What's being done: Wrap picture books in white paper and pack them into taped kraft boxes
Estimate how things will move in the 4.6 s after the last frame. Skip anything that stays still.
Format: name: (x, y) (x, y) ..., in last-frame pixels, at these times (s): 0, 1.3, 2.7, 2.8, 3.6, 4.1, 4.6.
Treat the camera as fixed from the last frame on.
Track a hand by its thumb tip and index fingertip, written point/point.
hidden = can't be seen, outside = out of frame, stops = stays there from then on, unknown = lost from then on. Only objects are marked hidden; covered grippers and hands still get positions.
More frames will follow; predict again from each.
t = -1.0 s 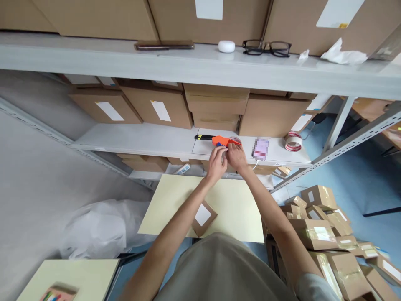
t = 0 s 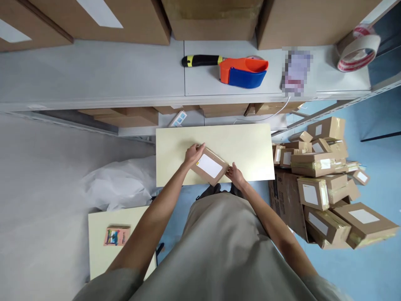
small kraft box with white label: (210, 166) (211, 166) (250, 163) (267, 163) (359, 195) (357, 200) hidden
left hand: (204, 143)/(202, 149) (203, 165)/(202, 168) (241, 178)/(240, 178) (254, 177)/(252, 177) (328, 188)/(330, 182) (296, 192)/(295, 190) (213, 215)/(215, 205)
right hand: (233, 161)/(224, 164) (222, 165)/(223, 170) (265, 168)/(262, 164) (280, 168)/(276, 166) (348, 214)/(340, 215) (311, 201)/(306, 204) (234, 198)/(233, 197)

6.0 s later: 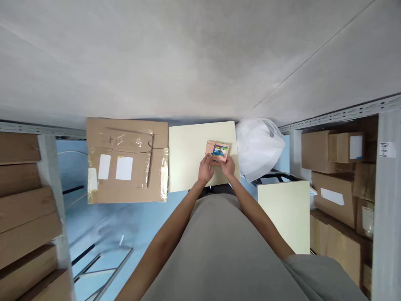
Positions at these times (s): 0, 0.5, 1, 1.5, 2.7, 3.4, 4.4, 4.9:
pink picture book with tree cover: (218, 151) (220, 160) (227, 164) (268, 214) (313, 251) (331, 271) (333, 276) (346, 295)
left hand: (211, 165)/(213, 156) (217, 173)/(220, 168) (217, 173)/(217, 162) (266, 210)/(264, 204) (303, 263)/(313, 264) (347, 299)/(336, 280) (354, 300)/(345, 276) outside
right hand: (220, 160)/(223, 160) (219, 169)/(222, 170) (228, 176)/(230, 173) (283, 225)/(280, 217) (323, 269)/(316, 269) outside/(342, 288) outside/(342, 298) outside

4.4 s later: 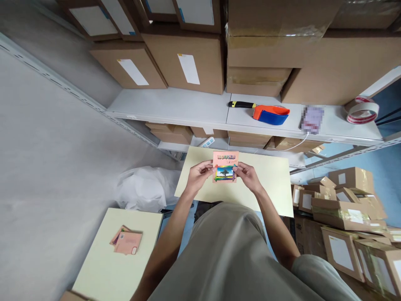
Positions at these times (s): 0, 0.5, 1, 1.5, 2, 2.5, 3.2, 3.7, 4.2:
pink picture book with tree cover: (225, 166) (223, 168) (222, 166) (219, 168) (214, 174) (202, 169) (199, 159) stops
left hand: (217, 168)/(214, 162) (208, 169)/(211, 174) (208, 171)/(211, 172) (207, 168)/(206, 175) (196, 169)/(206, 175) (189, 167)/(190, 164) (169, 174)/(169, 170) (135, 184)/(126, 184) (122, 188)/(122, 188)
right hand: (233, 168)/(230, 169) (233, 170)/(234, 174) (231, 169)/(235, 169) (228, 171)/(228, 173) (225, 168)/(222, 174) (202, 166)/(204, 166) (188, 172)/(189, 172) (149, 186)/(149, 183) (147, 190)/(147, 194)

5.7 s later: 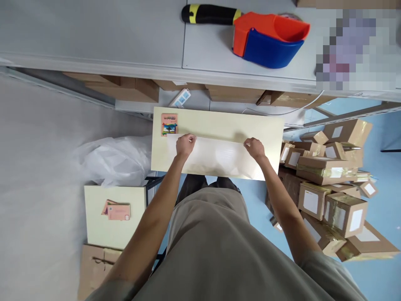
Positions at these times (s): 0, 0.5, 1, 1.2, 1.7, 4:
long white wrapping sheet: (218, 156) (219, 152) (223, 155) (223, 157) (223, 157) (218, 138)
small piece of white wrapping paper: hidden hidden (147, 139) (110, 150) (89, 173) hidden
left hand: (194, 138)/(196, 138) (191, 135)/(189, 141) (155, 148)/(151, 152) (119, 157)/(117, 155) (98, 174)/(94, 168) unknown
right hand: (246, 144)/(244, 145) (243, 139)/(245, 143) (145, 146)/(153, 146) (105, 161)/(106, 159) (87, 187)/(85, 185) (252, 156)/(247, 155)

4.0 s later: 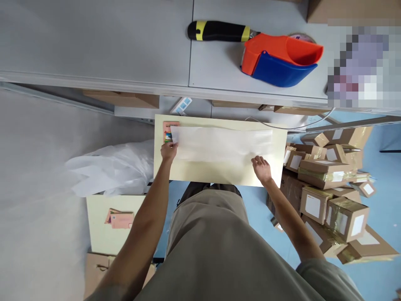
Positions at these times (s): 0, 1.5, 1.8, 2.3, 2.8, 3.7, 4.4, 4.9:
pink picture book with tree cover: (170, 132) (170, 132) (170, 132) (170, 133) (182, 136) (250, 147) (247, 150) (246, 144)
long white wrapping sheet: (221, 144) (221, 144) (221, 146) (222, 146) (222, 146) (222, 146) (218, 144) (212, 141)
right hand: (256, 163)/(251, 162) (234, 154)/(247, 143) (182, 156)/(185, 144) (177, 159)/(178, 146) (195, 141)/(188, 142) (261, 155)/(261, 154) (256, 159)/(254, 160) (245, 161)/(241, 159)

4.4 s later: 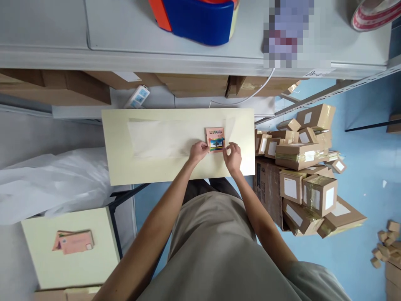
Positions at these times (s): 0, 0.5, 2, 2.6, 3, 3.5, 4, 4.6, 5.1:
pink picture book with tree cover: (215, 140) (214, 134) (210, 138) (199, 139) (199, 140) (197, 139) (181, 133) (180, 140) (180, 140)
long white wrapping sheet: (182, 137) (177, 135) (168, 134) (169, 138) (171, 137) (171, 139) (162, 141) stops
left hand: (209, 148)/(209, 148) (211, 147)/(207, 144) (204, 150)/(207, 150) (194, 152)/(198, 155) (193, 150)/(192, 141) (186, 152)/(190, 145) (171, 166)/(175, 159) (148, 170)/(157, 163) (144, 164)/(152, 154)
right hand: (225, 148)/(224, 149) (214, 152)/(211, 151) (215, 133)/(210, 128) (199, 131)/(201, 125) (206, 136)/(209, 128) (203, 147)/(205, 147) (178, 150)/(179, 147) (171, 152)/(176, 148) (177, 153)/(186, 148)

